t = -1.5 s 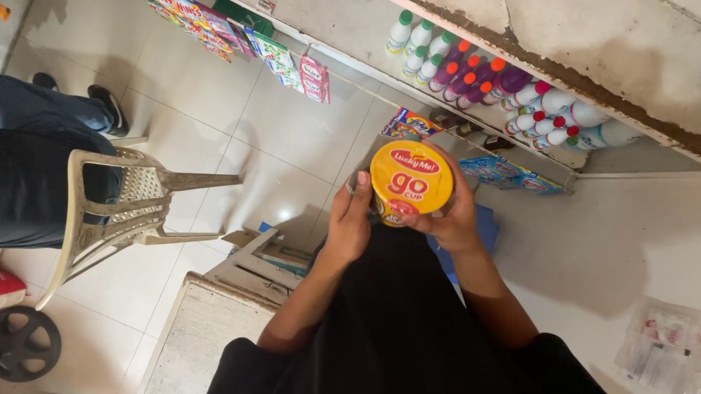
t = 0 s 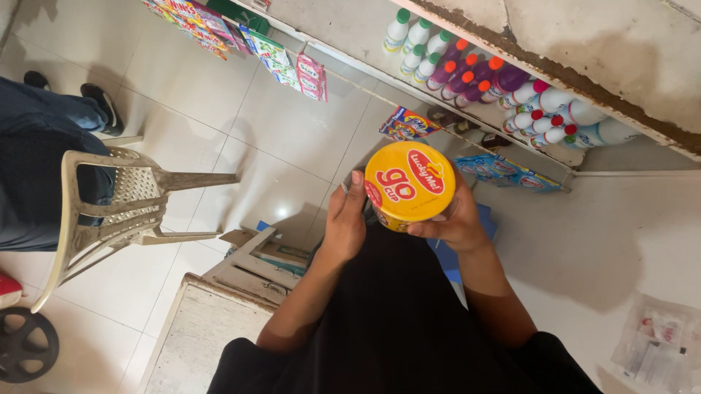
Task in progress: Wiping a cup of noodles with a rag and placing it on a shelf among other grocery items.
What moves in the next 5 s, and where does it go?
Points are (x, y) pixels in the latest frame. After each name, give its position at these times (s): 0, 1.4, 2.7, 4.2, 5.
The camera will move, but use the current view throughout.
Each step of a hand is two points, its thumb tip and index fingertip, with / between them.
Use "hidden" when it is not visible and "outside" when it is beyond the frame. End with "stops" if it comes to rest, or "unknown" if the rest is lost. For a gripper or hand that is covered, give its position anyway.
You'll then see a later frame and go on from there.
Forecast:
yellow Lucky Me noodle cup: (409, 186) (418, 161) (399, 184) (409, 173) (407, 181)
teal and gray rag: (361, 181) (353, 199) (359, 166) (361, 174) (362, 177)
left hand: (355, 175)/(386, 188) (341, 172)/(366, 165) (356, 171)/(370, 146) (362, 172)/(385, 164) (356, 173)/(381, 175)
right hand: (412, 233)/(428, 155) (409, 189)/(431, 151) (394, 227)/(413, 160) (395, 217)/(429, 153) (403, 225)/(428, 160)

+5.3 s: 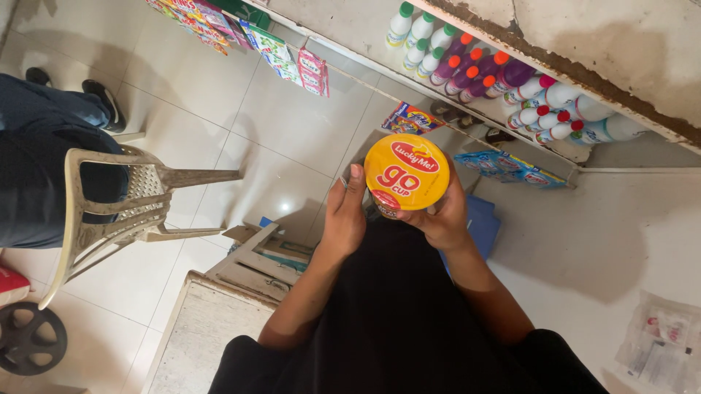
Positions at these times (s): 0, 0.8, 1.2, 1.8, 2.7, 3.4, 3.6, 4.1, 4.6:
yellow Lucky Me noodle cup: (406, 176) (416, 173) (397, 180) (409, 156) (424, 162) (422, 156) (422, 155) (427, 148) (398, 163)
teal and gray rag: (361, 177) (366, 174) (353, 172) (361, 167) (382, 163) (377, 156) (377, 156) (377, 152) (356, 160)
left hand: (357, 167)/(386, 175) (345, 168)/(375, 177) (339, 171)/(369, 184) (358, 171)/(376, 150) (381, 156)/(405, 157) (375, 162)/(388, 139) (375, 163)/(392, 140) (373, 161)/(396, 153) (353, 156)/(376, 152)
right hand: (400, 218)/(426, 155) (410, 222)/(433, 149) (396, 225)/(418, 152) (391, 191)/(426, 142) (416, 203)/(440, 147) (408, 194)/(438, 143) (402, 191)/(436, 141) (396, 176)/(443, 134) (378, 204)/(412, 143)

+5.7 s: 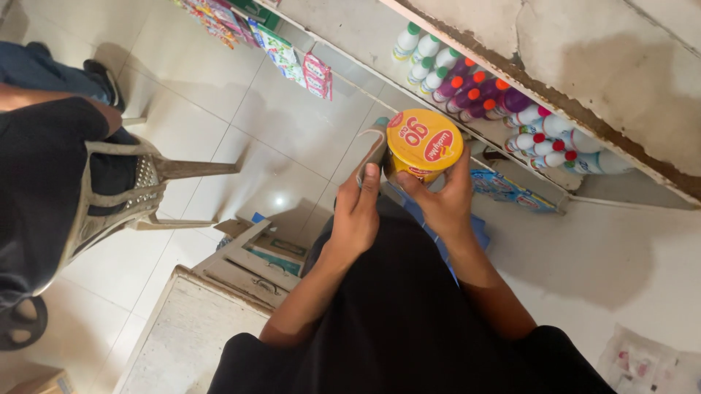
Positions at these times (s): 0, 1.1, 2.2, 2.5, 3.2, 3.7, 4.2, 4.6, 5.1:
yellow Lucky Me noodle cup: (423, 147) (426, 166) (424, 164) (434, 166) (453, 170) (473, 158) (452, 179) (468, 163) (464, 167)
teal and gray rag: (375, 151) (386, 143) (374, 152) (391, 158) (418, 164) (437, 170) (421, 165) (431, 169) (435, 161)
left hand: (374, 167)/(384, 139) (389, 146)/(407, 127) (367, 155)/(387, 148) (393, 169)/(402, 147) (416, 173)/(426, 149) (440, 182)/(449, 155) (424, 169)/(442, 169) (428, 173)/(445, 178) (437, 169)/(448, 149)
right hand: (394, 179)/(437, 139) (423, 201)/(443, 152) (393, 195)/(439, 154) (406, 197)/(449, 155) (431, 195)/(475, 156) (440, 187)/(490, 150) (438, 217)/(464, 169) (448, 196)/(482, 157) (437, 205)/(478, 161)

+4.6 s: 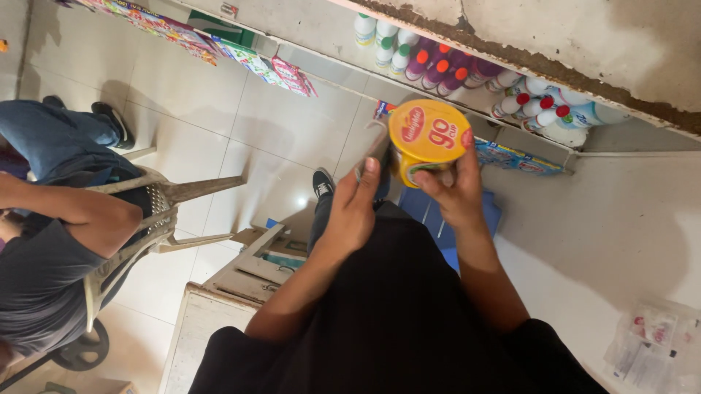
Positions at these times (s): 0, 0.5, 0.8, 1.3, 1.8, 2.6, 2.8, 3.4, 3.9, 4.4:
yellow Lucky Me noodle cup: (427, 140) (428, 145) (421, 139) (405, 162) (414, 146) (425, 140) (433, 130) (415, 137) (416, 137) (400, 167)
teal and gray rag: (379, 156) (377, 148) (370, 154) (355, 152) (360, 174) (360, 160) (366, 164) (354, 167) (359, 160) (374, 144)
left hand: (374, 162)/(397, 162) (377, 157)/(392, 133) (375, 160)/(383, 124) (362, 163)/(373, 128) (345, 144)/(374, 141) (332, 135)/(364, 151) (344, 148)/(375, 156) (328, 152)/(352, 173) (341, 157)/(368, 160) (376, 166)/(377, 127)
right hand: (413, 177)/(442, 131) (407, 188)/(442, 135) (411, 188)/(459, 129) (389, 207)/(421, 128) (392, 191)/(455, 121) (397, 179)/(467, 123) (406, 163)/(472, 113) (396, 179)/(456, 115) (396, 181)/(456, 111) (374, 210)/(407, 136)

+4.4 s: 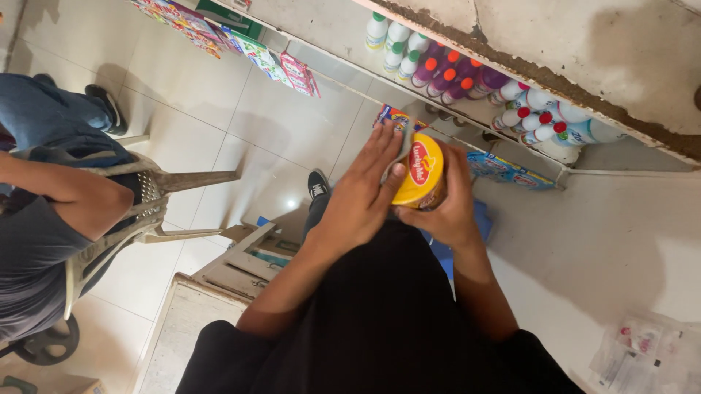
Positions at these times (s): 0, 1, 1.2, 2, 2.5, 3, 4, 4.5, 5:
yellow Lucky Me noodle cup: (418, 173) (438, 185) (437, 186) (432, 191) (429, 194) (423, 195) (406, 201) (411, 192) (399, 193)
teal and gray rag: (399, 148) (423, 146) (408, 152) (426, 168) (427, 162) (428, 162) (409, 170) (399, 171) (385, 164)
left hand: (400, 169)/(403, 131) (434, 205)/(436, 154) (432, 195)/(429, 143) (441, 215)/(448, 158) (415, 200)/(423, 147) (412, 187)/(422, 147) (390, 195)/(401, 161) (387, 185)/(395, 200) (380, 186)/(387, 159)
right hand: (388, 214)/(427, 143) (398, 182)/(443, 137) (385, 182)/(416, 142) (408, 191)/(431, 155) (389, 202)/(429, 155) (390, 204)/(425, 160) (374, 214)/(403, 170) (381, 205)/(420, 159) (373, 224)/(403, 159)

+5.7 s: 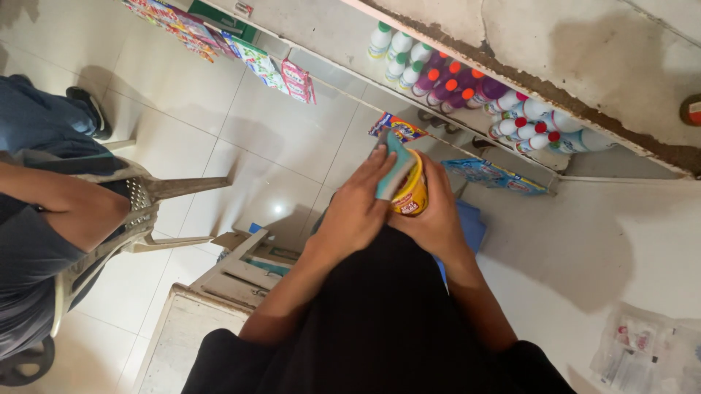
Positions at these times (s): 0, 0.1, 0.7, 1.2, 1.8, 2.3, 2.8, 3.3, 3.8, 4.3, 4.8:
yellow Lucky Me noodle cup: (409, 188) (412, 194) (399, 198) (398, 187) (384, 193) (401, 182) (415, 175) (414, 181) (398, 184) (428, 183) (419, 190)
teal and gray rag: (392, 162) (400, 170) (394, 170) (379, 161) (367, 157) (382, 160) (388, 155) (395, 160) (373, 158) (397, 169) (396, 172)
left hand: (386, 191)/(395, 153) (393, 202)/(405, 160) (392, 185)/(412, 161) (371, 178)/(378, 158) (352, 158)/(358, 185) (377, 182)/(384, 181) (382, 186)/(385, 170) (384, 193)/(391, 173) (380, 190)/(377, 169) (395, 200)/(400, 176) (400, 208)/(408, 175)
right hand: (375, 216)/(412, 153) (377, 214)/(412, 154) (371, 223)/(402, 170) (372, 221)/(411, 160) (366, 236)/(396, 166) (372, 219)/(406, 153) (382, 213)/(424, 145) (376, 211)/(413, 150) (365, 226)/(398, 152) (392, 217)/(432, 154) (385, 218)/(412, 157)

